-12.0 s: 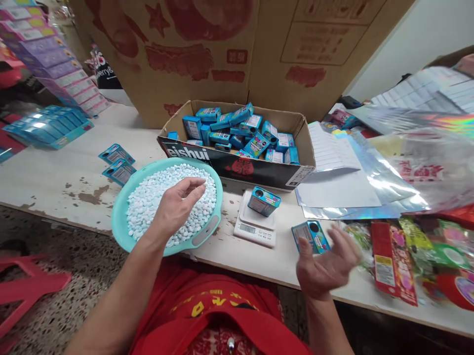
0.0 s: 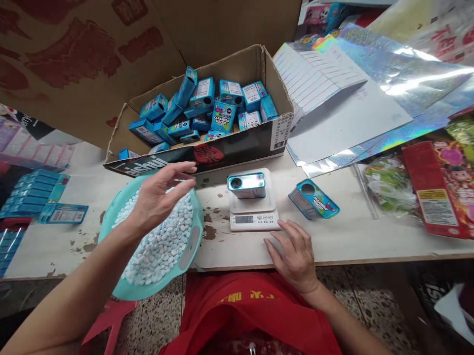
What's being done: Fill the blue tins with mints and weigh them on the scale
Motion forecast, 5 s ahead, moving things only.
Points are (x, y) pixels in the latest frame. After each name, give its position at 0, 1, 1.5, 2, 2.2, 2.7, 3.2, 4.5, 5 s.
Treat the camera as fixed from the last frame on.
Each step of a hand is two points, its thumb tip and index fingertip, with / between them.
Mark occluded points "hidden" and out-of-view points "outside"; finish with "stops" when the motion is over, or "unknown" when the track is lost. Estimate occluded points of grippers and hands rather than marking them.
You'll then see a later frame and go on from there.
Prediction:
blue mint tin: (247, 184) (247, 184) (240, 177) (51, 251) (82, 241) (72, 242) stops
blue mint tin: (313, 200) (313, 200) (313, 200) (313, 200) (311, 202) (250, 199) (168, 212) (134, 205) (131, 205)
left hand: (195, 183)/(195, 168) (210, 191)/(211, 166) (238, 186)/(241, 165) (62, 240)/(39, 241) (92, 234)/(80, 232) (115, 215)/(127, 211) (136, 208)/(130, 212) (21, 191)/(59, 198) (17, 192)/(67, 200)

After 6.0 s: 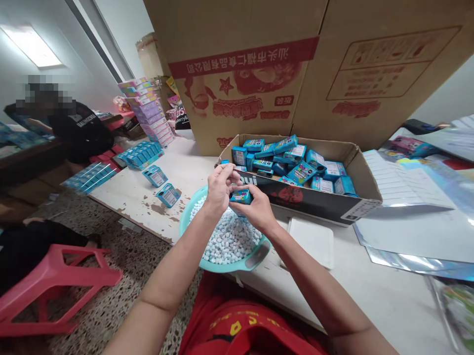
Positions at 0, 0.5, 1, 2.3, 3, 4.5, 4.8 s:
blue mint tin: (240, 197) (259, 194) (251, 201) (237, 191) (241, 194) (316, 225) (320, 230)
left hand: (232, 163)/(231, 166) (241, 205)/(236, 204) (231, 191)/(224, 195) (224, 156)/(224, 171) (231, 156)/(228, 169) (235, 212)/(232, 203) (239, 218)/(235, 208)
right hand: (230, 202)/(236, 193) (250, 194)/(259, 184) (243, 200)/(252, 191) (229, 198)/(233, 188) (233, 199)/(238, 189) (311, 224)/(322, 217) (319, 232)/(331, 220)

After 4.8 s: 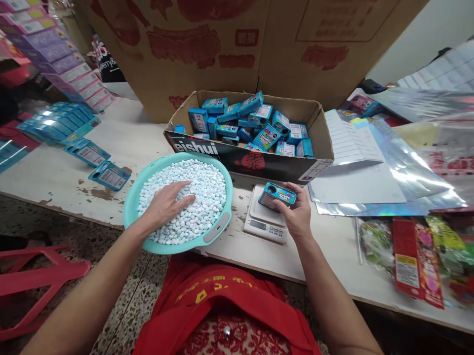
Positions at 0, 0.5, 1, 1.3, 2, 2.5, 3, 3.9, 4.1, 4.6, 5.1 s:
blue mint tin: (278, 196) (277, 197) (277, 197) (277, 197) (272, 197) (241, 198) (230, 185) (135, 165) stops
blue mint tin: hidden hidden hidden hidden hidden hidden hidden hidden hidden (260, 117) (307, 122)
left hand: (194, 195)/(193, 185) (186, 178)/(184, 178) (155, 156)/(152, 168) (181, 174)/(184, 174) (183, 177)/(183, 177) (226, 182)/(237, 189) (223, 195)/(230, 172) (147, 164)/(149, 158) (165, 179)/(164, 173) (195, 180)/(192, 178) (180, 163)/(179, 166)
right hand: (275, 199)/(287, 186) (314, 211)/(320, 207) (307, 208)/(310, 205) (294, 203)/(297, 198) (267, 199)/(276, 193) (235, 200)/(242, 192) (220, 191)/(227, 176) (261, 134)/(269, 118) (256, 123)/(268, 104) (258, 127)/(264, 111) (317, 127)/(318, 120)

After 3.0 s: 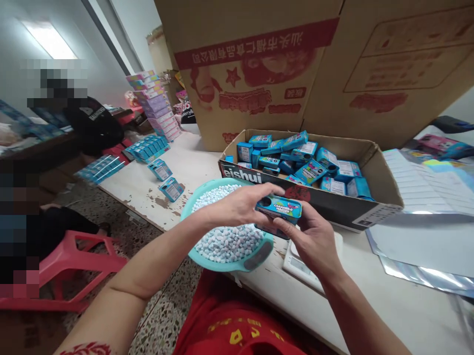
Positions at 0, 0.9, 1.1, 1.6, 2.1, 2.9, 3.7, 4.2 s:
blue mint tin: (278, 213) (190, 182) stops
blue mint tin: hidden hidden hidden (305, 151) (364, 162) (248, 201) (241, 201) (241, 202)
left hand: (278, 222)/(285, 202) (205, 183)/(205, 179) (216, 198)/(213, 192) (240, 203)/(235, 200) (231, 186)/(228, 188) (217, 162)/(218, 170) (229, 158)/(225, 168) (232, 159)/(227, 169)
right hand: (273, 217)/(278, 204) (305, 167)/(314, 152) (300, 156)/(314, 140) (303, 160)/(309, 146) (377, 168)/(378, 161) (245, 202)/(252, 192) (234, 203)/(246, 200) (235, 202)/(245, 198)

